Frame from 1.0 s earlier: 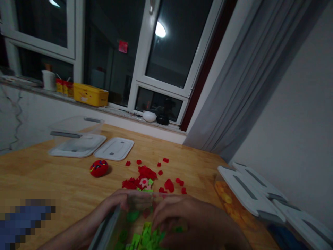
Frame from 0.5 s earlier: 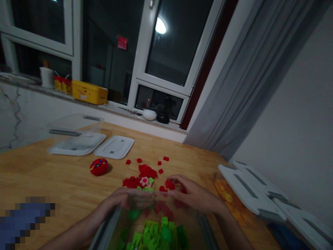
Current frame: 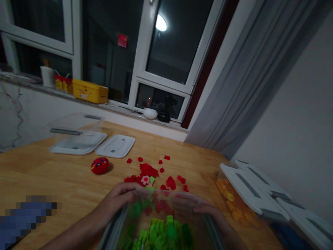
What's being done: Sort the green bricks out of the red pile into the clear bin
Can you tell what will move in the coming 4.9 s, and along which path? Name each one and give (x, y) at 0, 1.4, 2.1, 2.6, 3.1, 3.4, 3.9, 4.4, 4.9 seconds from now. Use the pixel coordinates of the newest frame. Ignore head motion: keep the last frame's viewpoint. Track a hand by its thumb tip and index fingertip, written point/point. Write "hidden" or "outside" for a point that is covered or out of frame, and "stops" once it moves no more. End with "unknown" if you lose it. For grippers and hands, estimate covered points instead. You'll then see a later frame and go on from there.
green plastic egg: (136, 210) hidden (141, 175) (147, 225) (143, 223) stops
left hand: (138, 195)/(148, 197) (125, 212)/(121, 204) (138, 179)/(139, 176) (145, 217)/(150, 222) (150, 235)/(156, 226) (153, 164)/(154, 165) (151, 178)/(152, 182) (148, 181)/(154, 181) (149, 182)/(155, 179)
right hand: (194, 211)/(178, 195) (197, 216)/(178, 197) (199, 218)/(177, 196) (197, 216)/(177, 196) (197, 214)/(179, 196) (196, 215)/(178, 197) (193, 213)/(179, 198) (189, 210)/(177, 199) (195, 216)/(179, 199)

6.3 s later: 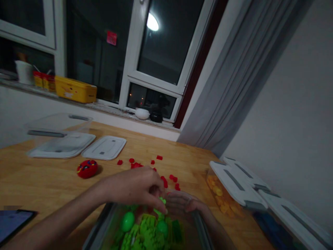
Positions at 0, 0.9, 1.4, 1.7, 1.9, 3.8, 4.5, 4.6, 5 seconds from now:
left hand: (167, 215)/(161, 207) (152, 165)/(154, 170) (131, 179)/(135, 181) (135, 180)/(139, 181) (140, 179)/(141, 183) (161, 179)/(166, 182) (114, 198)/(119, 197) (115, 198)/(119, 196) (128, 185)/(130, 189)
right hand: (186, 213)/(170, 195) (180, 206)/(169, 198) (184, 212)/(168, 198) (181, 209)/(168, 198) (182, 208)/(169, 198) unknown

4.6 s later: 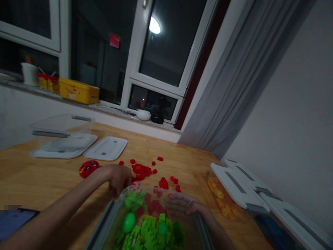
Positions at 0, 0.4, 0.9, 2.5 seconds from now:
small green brick: hidden (134, 186) hidden (147, 183)
left hand: (116, 198)/(121, 197) (129, 186)/(131, 190) unknown

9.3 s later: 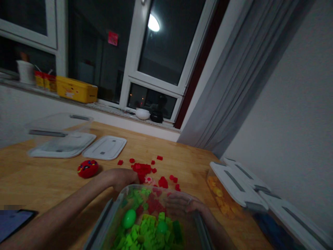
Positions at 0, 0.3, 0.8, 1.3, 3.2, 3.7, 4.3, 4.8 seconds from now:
long light green brick: hidden hidden (136, 190) (140, 181) (142, 212) stops
small green brick: hidden hidden hidden (145, 191) (145, 191) (146, 184) (147, 175) hidden

